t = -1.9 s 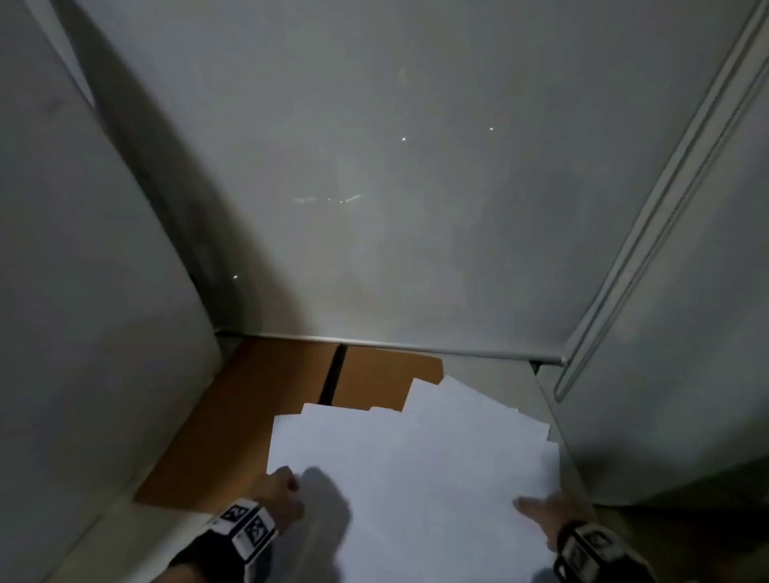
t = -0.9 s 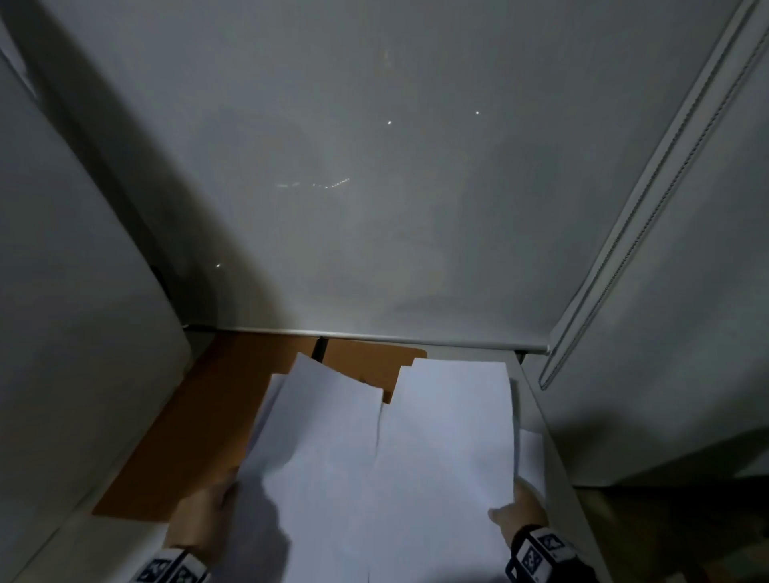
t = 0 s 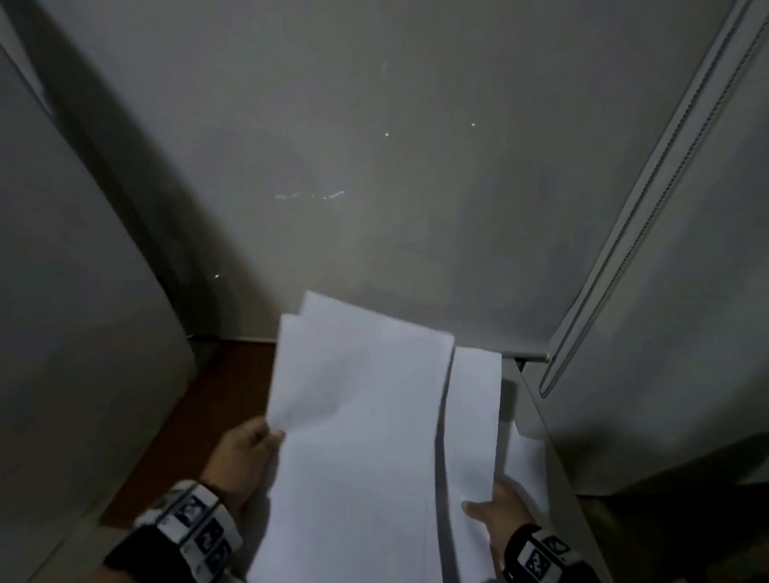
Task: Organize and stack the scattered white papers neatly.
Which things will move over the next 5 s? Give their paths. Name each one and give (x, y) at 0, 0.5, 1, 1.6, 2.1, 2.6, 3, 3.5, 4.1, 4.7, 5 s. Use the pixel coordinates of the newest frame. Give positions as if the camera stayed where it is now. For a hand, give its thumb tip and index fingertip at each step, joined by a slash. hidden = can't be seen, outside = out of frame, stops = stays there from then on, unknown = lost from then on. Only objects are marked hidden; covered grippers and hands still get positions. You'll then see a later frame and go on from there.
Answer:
stack of white papers: (354, 445) (409, 429) (419, 436) (327, 411) (293, 433) (286, 435) (251, 396) (245, 411) (285, 401) (324, 395) (401, 398)
white paper sheets: hidden hidden hidden (448, 519) (442, 517) (435, 511) (404, 518) (392, 509) (480, 370) (509, 300) hidden
left hand: (281, 436)/(283, 446) (345, 431)/(344, 417) (369, 461)/(370, 453) (280, 457)/(280, 460) (249, 486)/(246, 495) (250, 487)/(244, 493) (219, 462)/(217, 473) (215, 468)/(205, 480) (223, 448)/(220, 446) (281, 421)/(278, 424) (334, 429)/(341, 441)
right hand: (462, 510)/(457, 486) (476, 459)/(459, 437) (455, 487)/(464, 473) (487, 543)/(548, 512) (474, 544)/(524, 504) (472, 527)/(474, 510) (424, 521)/(468, 485) (427, 514)/(454, 494) (517, 399)/(520, 389) (542, 336)/(545, 326) (472, 413)/(466, 391)

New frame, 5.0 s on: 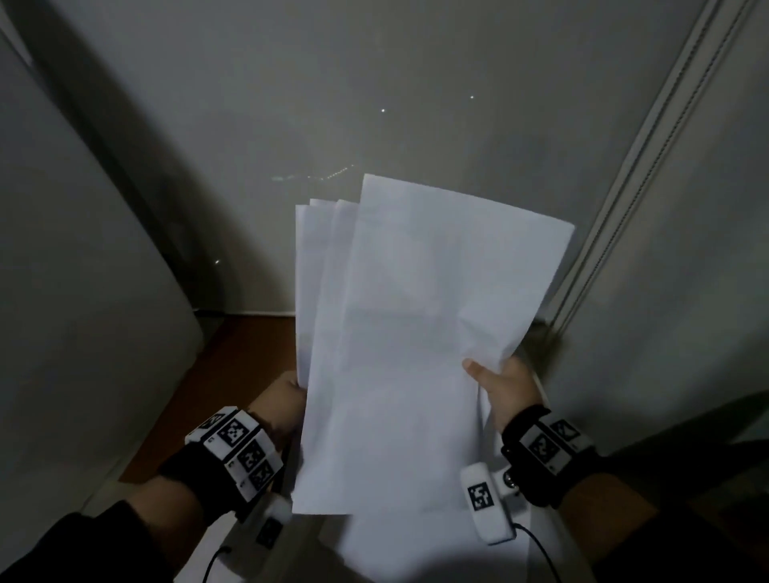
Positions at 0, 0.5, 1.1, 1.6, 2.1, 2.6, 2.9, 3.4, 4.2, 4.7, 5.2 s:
stack of white papers: (402, 355) (433, 377) (375, 370) (317, 399) (286, 411) (256, 409) (286, 399) (371, 401) (345, 404) (271, 404) (279, 407)
white paper sheets: hidden hidden (455, 488) (444, 479) (499, 445) (444, 450) (454, 400) hidden hidden hidden hidden
white paper sheets: hidden hidden hidden hidden hidden hidden hidden hidden (404, 528) (413, 471) (439, 457)
left hand: (339, 386)/(346, 396) (382, 414)/(377, 385) (340, 409)/(335, 391) (285, 439)/(275, 410) (256, 434)/(247, 438) (219, 431)/(207, 439) (240, 415)/(239, 421) (301, 401)/(310, 407) (314, 422)/(301, 410) (246, 434)/(233, 442) (246, 428)/(239, 434)
right hand: (470, 362)/(464, 348) (486, 408)/(494, 398) (487, 462)/(536, 447) (479, 489)/(500, 489) (545, 439)/(555, 433) (489, 447)/(489, 434) (505, 377)/(513, 365) (432, 375)/(426, 374) (420, 448)/(426, 425) (444, 483)/(512, 462) (491, 462)/(500, 445)

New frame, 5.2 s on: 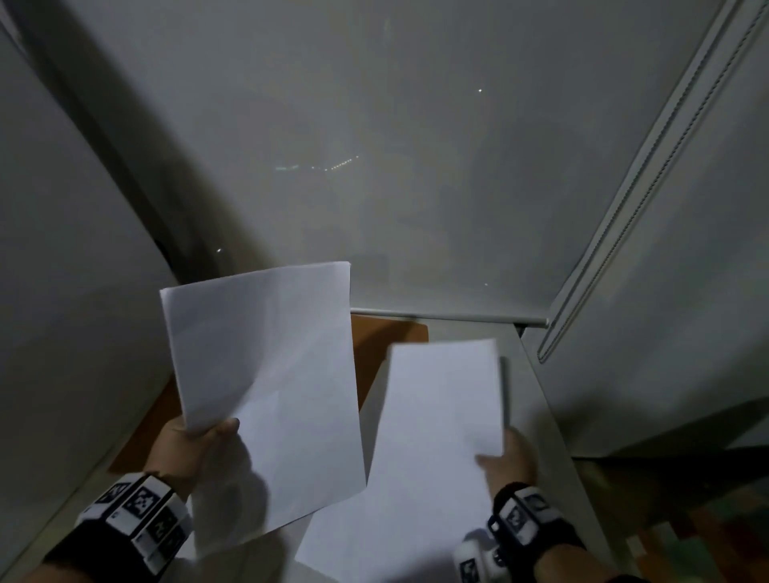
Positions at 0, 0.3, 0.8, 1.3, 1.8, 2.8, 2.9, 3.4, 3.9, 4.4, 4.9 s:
stack of white papers: (270, 403) (300, 385) (271, 388) (251, 381) (252, 384) (397, 367) (409, 361) (388, 445) (386, 462) (378, 478) (381, 456)
white paper sheets: (433, 457) (499, 377) (409, 472) (406, 470) (405, 467) hidden hidden hidden hidden hidden hidden
left hand: (236, 423)/(229, 429) (262, 407)/(256, 414) (237, 406)/(228, 412) (217, 404)/(209, 406) (214, 405)/(208, 408) (328, 372)/(343, 376) (324, 350)/(349, 354) (349, 508)/(346, 457) (304, 423)/(283, 345) (325, 517)/(336, 409) (323, 498)/(325, 436)
right hand: (485, 464)/(495, 446) (519, 381)/(531, 386) (457, 484)/(471, 471) (437, 485)/(498, 472) (436, 485)/(495, 472) (454, 387)/(455, 368) (464, 386)/(467, 377) (436, 500)/(442, 486) (475, 409)/(473, 352) (483, 409)/(482, 389) (424, 509)/(441, 493)

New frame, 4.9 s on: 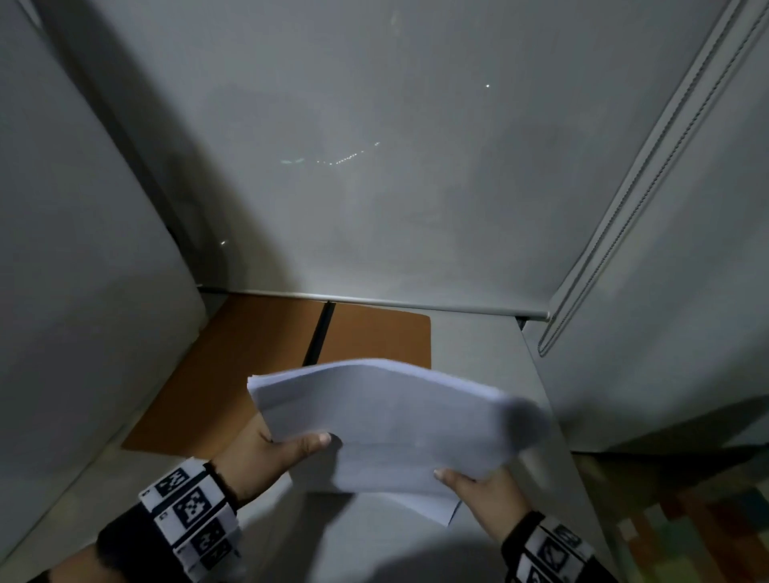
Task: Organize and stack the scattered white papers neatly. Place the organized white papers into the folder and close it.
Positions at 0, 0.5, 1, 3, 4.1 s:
brown folder with black spine: (294, 361) (294, 361) (299, 361) (311, 457) (396, 466)
stack of white papers: (384, 433) (392, 364) (410, 347) (387, 469) hidden
left hand: (331, 463)/(332, 412) (290, 370)/(291, 355) (240, 409)/(215, 366) (150, 441)/(162, 410) (316, 468)/(319, 441)
right hand: (425, 485)/(441, 471) (432, 422)/(436, 423) (441, 402)/(445, 397) (442, 521)/(456, 465) (474, 484)/(465, 477)

